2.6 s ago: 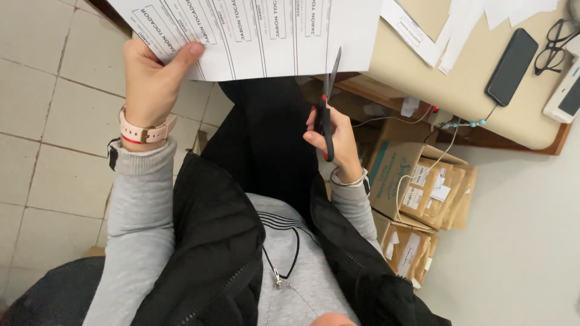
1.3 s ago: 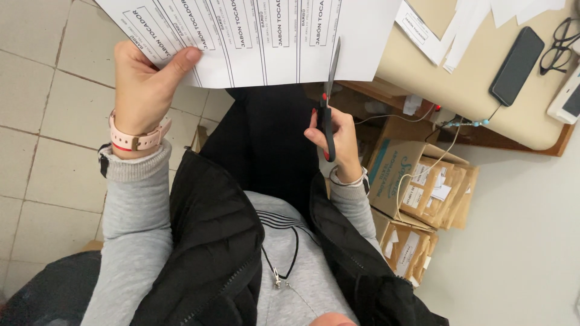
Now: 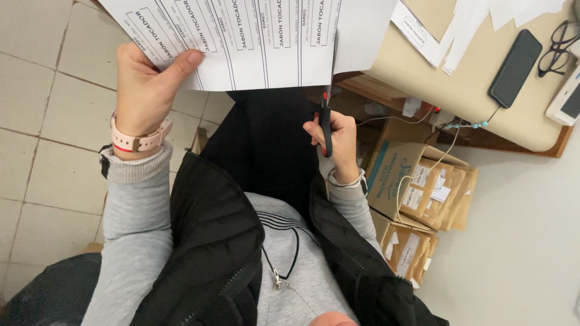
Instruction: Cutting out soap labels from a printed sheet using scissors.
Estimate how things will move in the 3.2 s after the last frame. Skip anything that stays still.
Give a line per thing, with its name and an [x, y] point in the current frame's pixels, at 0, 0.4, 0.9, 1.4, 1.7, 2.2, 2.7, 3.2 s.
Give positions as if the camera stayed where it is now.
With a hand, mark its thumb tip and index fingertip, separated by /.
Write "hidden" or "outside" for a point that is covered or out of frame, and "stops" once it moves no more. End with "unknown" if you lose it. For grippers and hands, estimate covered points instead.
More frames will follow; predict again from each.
black and red scissors: [326, 98] [330, 109] [333, 117] [332, 117] [332, 117] [339, 113] stops
printed sheet of soap labels: [249, 29] [251, 33] [258, 39] [257, 39] [256, 39] [266, 60] [267, 64] [263, 59]
blank white paper strip: [364, 29] [375, 37] [381, 46] [379, 46] [379, 46] [377, 52] [380, 55] [373, 47]
left hand: [199, 54]/[198, 41] [210, 64]/[210, 49] [217, 73]/[220, 58] [215, 74]/[218, 56] [215, 74]/[218, 56] [225, 85]/[229, 70] [227, 89]/[231, 75] [225, 84]/[229, 70]
right hand: [306, 123]/[312, 127] [308, 124]/[312, 120] [311, 117]/[315, 118] [311, 114]/[313, 114] [311, 113]/[313, 114] [315, 116]/[316, 113] [316, 113]/[317, 104] [314, 107]/[315, 101]

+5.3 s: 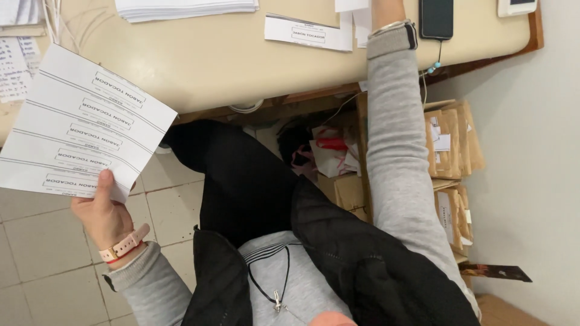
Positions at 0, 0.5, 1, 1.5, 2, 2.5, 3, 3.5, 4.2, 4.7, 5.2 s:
black and red scissors: hidden hidden hidden [274, 87] [256, 140] [249, 148] [246, 150] [247, 150] [248, 150] [247, 149] [250, 145]
printed sheet of soap labels: [86, 124] [78, 129] [101, 125] [191, 138] [119, 136] [142, 135] [147, 136] stops
left hand: [105, 172]/[94, 163] [98, 175]/[84, 165] [113, 174]/[100, 162] [162, 172]/[160, 160] [111, 172]/[115, 160] [129, 172]/[131, 160] [133, 172]/[135, 160] stops

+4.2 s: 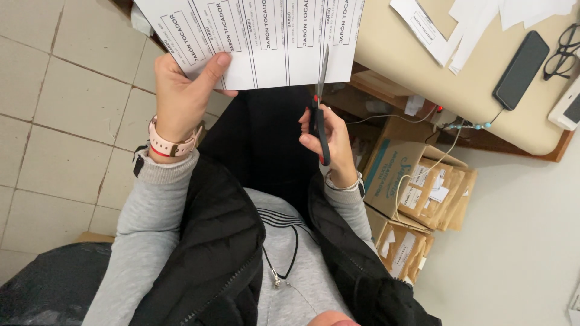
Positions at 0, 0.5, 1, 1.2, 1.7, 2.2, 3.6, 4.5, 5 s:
black and red scissors: [317, 102] [317, 101] [318, 99] [318, 99] [317, 98] [318, 99] [323, 108] [323, 108] [333, 108]
printed sheet of soap labels: [263, 25] [262, 25] [261, 25] [260, 25] [254, 26] [251, 28] [259, 36] [260, 36] [277, 51]
single soap label strip: hidden hidden [343, 25] [342, 25] [341, 24] [347, 31] [354, 33] [355, 33] [370, 45]
left hand: [224, 54]/[230, 45] [223, 55]/[228, 45] [223, 53]/[229, 43] [223, 54]/[229, 44] [222, 55]/[227, 44] [229, 63]/[233, 54] [238, 73]/[241, 59] [239, 73]/[242, 60] [251, 88]/[254, 76]
right hand: [300, 138]/[304, 120] [300, 134]/[305, 125] [300, 128]/[305, 122] [300, 127]/[305, 123] [299, 125]/[305, 124] [299, 128]/[304, 122] [302, 119]/[306, 120] [301, 117]/[306, 119] [310, 118]/[315, 107]

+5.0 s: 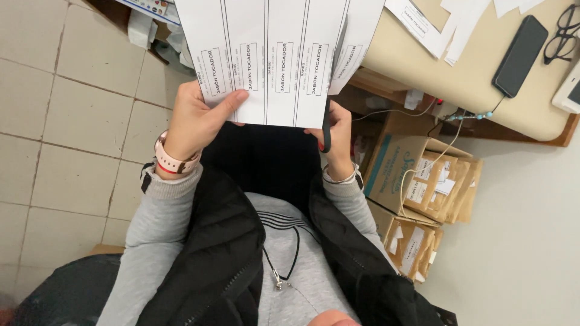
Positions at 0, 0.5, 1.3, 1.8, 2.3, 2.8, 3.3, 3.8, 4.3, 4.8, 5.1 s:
black and red scissors: [328, 109] [328, 112] [329, 110] [330, 107] [323, 85] [323, 85] [366, 52] [351, 32] [333, 8] outside [292, 4]
printed sheet of soap labels: [266, 56] [268, 58] [269, 62] [272, 67] [279, 59] [264, 61] [271, 36] [297, 1] outside stops
single soap label strip: [357, 43] [359, 46] [363, 34] [366, 35] [347, 30] [344, 39] outside outside [266, 17] [269, 2] outside
left hand: [242, 94]/[245, 82] [245, 96]/[249, 84] [245, 97]/[248, 86] [247, 99]/[249, 88] [319, 32]/outside [324, 24]/[355, 11] outside outside [255, 76]/[238, 68] [323, 271]/[350, 267] [206, 20]/outside
right hand: [306, 120]/[310, 108] [305, 116]/[308, 109] [307, 116]/[307, 106] [306, 112]/[310, 102] [309, 100]/[308, 92] [304, 102]/[304, 96] [318, 72]/[324, 58] unknown

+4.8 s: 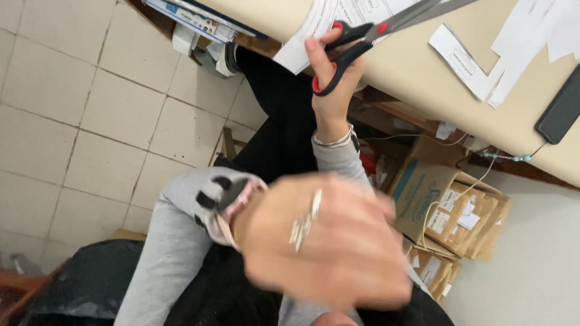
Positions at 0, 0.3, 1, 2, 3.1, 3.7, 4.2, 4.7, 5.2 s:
black and red scissors: [377, 32] [330, 35] [266, 88] [267, 87] [271, 82] [270, 82] [269, 83] [274, 88] [273, 86]
single soap label strip: [310, 32] [275, 11] [223, 14] [222, 15] [235, 9] [229, 8] [224, 13] [236, 17] [235, 17]
left hand: [346, 253]/[373, 248] [259, 38]/[246, 10] outside [204, 1]/outside [228, 20]/[230, 21] [224, 20]/[226, 20] [210, 1]/[216, 3] [231, 16]/[234, 24] [231, 16]/[234, 22]
right hand: [309, 46]/[327, 40] [276, 56]/[287, 47] [250, 126]/[260, 111] [252, 124]/[265, 117] [255, 120]/[265, 112] [254, 114]/[265, 113] [254, 119]/[264, 114] [257, 115]/[264, 110] [255, 110]/[264, 110]

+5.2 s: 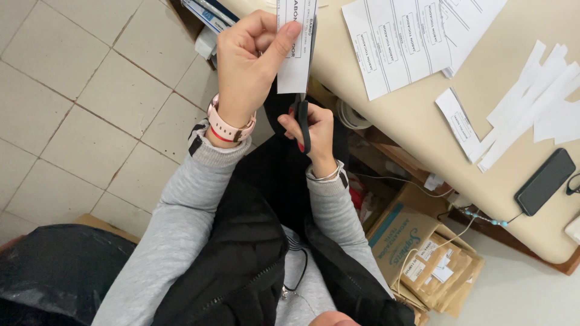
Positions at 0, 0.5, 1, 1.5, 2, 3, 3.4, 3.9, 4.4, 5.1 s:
black and red scissors: [302, 98] [311, 96] [310, 99] [308, 129] [309, 112] [308, 122] [311, 98] [320, 28] [301, 62] [292, 35]
single soap label strip: [296, 29] [311, 41] [310, 42] [309, 46] [303, 51] [305, 59] [308, 45] [307, 13] hidden hidden
left hand: [294, 28]/[294, 33] [304, 53]/[303, 59] [305, 56]/[302, 64] [303, 53]/[299, 61] [306, 24]/[301, 30] [311, 37]/[305, 47] [311, 16]/[306, 26] outside [414, 17]/[411, 27] [469, 107]/[471, 82]
right hand: [281, 116]/[288, 118] [286, 115]/[292, 115] [287, 111]/[290, 110] [288, 112]/[290, 107] [284, 115]/[287, 111] [286, 113]/[289, 109] [287, 87]/[290, 88] [300, 35]/[291, 55] [291, 60]/[281, 74] [280, 61]/[278, 75]

